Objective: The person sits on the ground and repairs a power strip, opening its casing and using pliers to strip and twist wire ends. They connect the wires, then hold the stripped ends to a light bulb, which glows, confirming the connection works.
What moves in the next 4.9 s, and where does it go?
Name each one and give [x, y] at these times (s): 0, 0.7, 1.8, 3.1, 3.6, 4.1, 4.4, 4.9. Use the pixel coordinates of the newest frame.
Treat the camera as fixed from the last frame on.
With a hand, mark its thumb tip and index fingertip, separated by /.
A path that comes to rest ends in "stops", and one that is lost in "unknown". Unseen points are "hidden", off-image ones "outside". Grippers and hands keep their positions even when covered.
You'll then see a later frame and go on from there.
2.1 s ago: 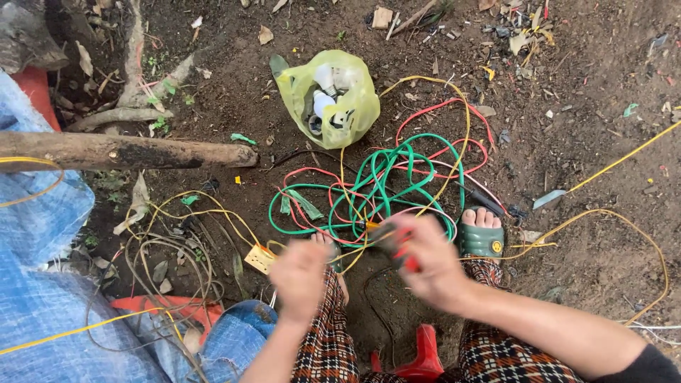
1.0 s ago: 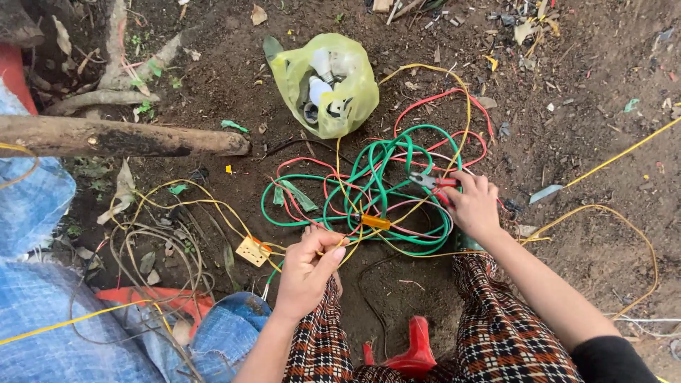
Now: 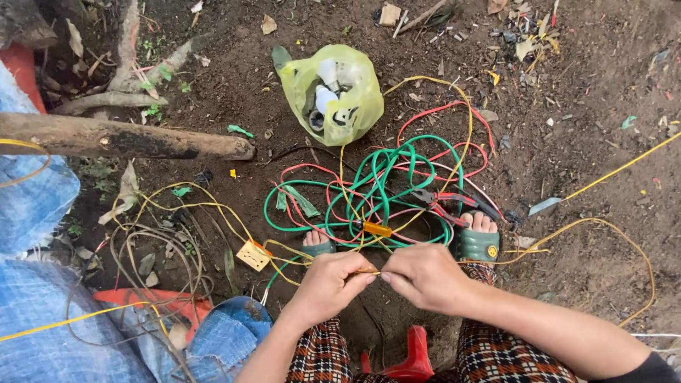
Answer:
orange lighter: [376, 229] [376, 229] [376, 229] [376, 229] [376, 229] [376, 229] [376, 229] [391, 222]
yellow electrical wire: [375, 272] [377, 278] [331, 238] [338, 237] [348, 247] [341, 245] [332, 248] [396, 271]
left hand: [372, 276]/[372, 277] [374, 279]/[374, 279] [329, 241]/[332, 239] [333, 243]/[337, 237] [344, 252]/[345, 245] [338, 249]/[339, 243] [331, 251]/[332, 245] [389, 267]/[394, 258]
right hand: [382, 274]/[391, 279] [379, 279]/[398, 285] [398, 226]/[398, 225] [447, 205]/[449, 200] [503, 199]/[501, 194] [448, 197]/[444, 188] [374, 194]/[375, 193] [372, 236]/[356, 224]

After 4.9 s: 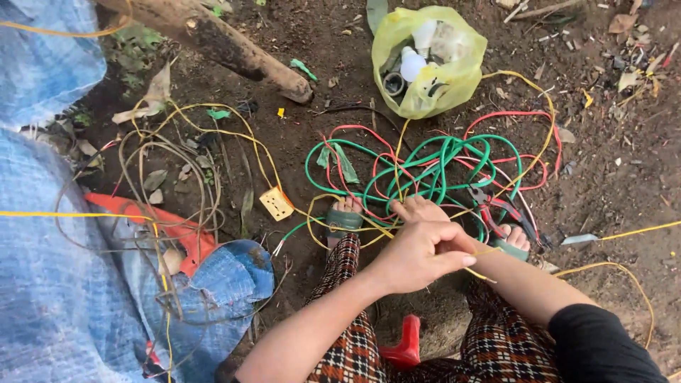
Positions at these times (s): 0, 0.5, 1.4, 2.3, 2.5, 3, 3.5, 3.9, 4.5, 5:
orange lighter: [448, 213] [481, 210] [482, 230] [483, 231] [483, 231] [483, 232] [485, 233] [489, 229] stops
yellow electrical wire: [473, 266] [453, 224] [456, 232] [450, 233] [451, 233] [449, 233] [450, 230] [451, 233] [451, 233] [452, 239]
left hand: [467, 259]/[474, 252] [449, 226]/[456, 221] [454, 231]/[453, 231] [452, 236]/[450, 234] [451, 235]/[450, 236] [447, 232]/[447, 236] [450, 233]/[446, 235] [452, 235]/[449, 238] [451, 236]/[448, 236] [451, 241]/[448, 247]
right hand: [408, 221]/[395, 204] [481, 209]/[473, 193] [478, 211]/[451, 222] [471, 217]/[442, 221] [473, 216]/[445, 222] stops

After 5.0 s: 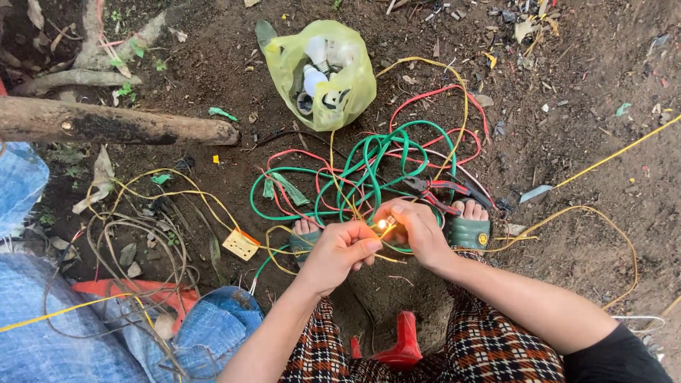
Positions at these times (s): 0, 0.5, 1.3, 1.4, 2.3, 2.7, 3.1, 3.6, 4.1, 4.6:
red-handled pliers: [428, 188] [428, 188] [428, 188] [428, 188] [428, 188] [428, 188] [432, 192] [398, 230] [393, 236] [395, 240]
orange lighter: [394, 227] [394, 227] [404, 222] [401, 225] [376, 211] [369, 213] stops
yellow electrical wire: [380, 238] [377, 239] [377, 238] [377, 238] [366, 233] [356, 229] [356, 227] [349, 229] [351, 236] [358, 254]
left hand: [379, 241]/[379, 247] [378, 238]/[374, 249] [377, 241]/[376, 245] [376, 241]/[376, 245] [366, 235]/[365, 238] [353, 229]/[356, 228] [352, 227]/[359, 223] [340, 226]/[350, 226] [350, 235]/[357, 243] [361, 252]/[358, 253]
right hand: [393, 212]/[376, 222] [394, 212]/[375, 222] [401, 207]/[380, 216] [399, 208]/[378, 217] [378, 198]/[363, 199] [405, 202]/[405, 198] [437, 213]/[441, 202] [418, 254]/[383, 235] [407, 255]/[372, 233] [395, 253]/[383, 246]

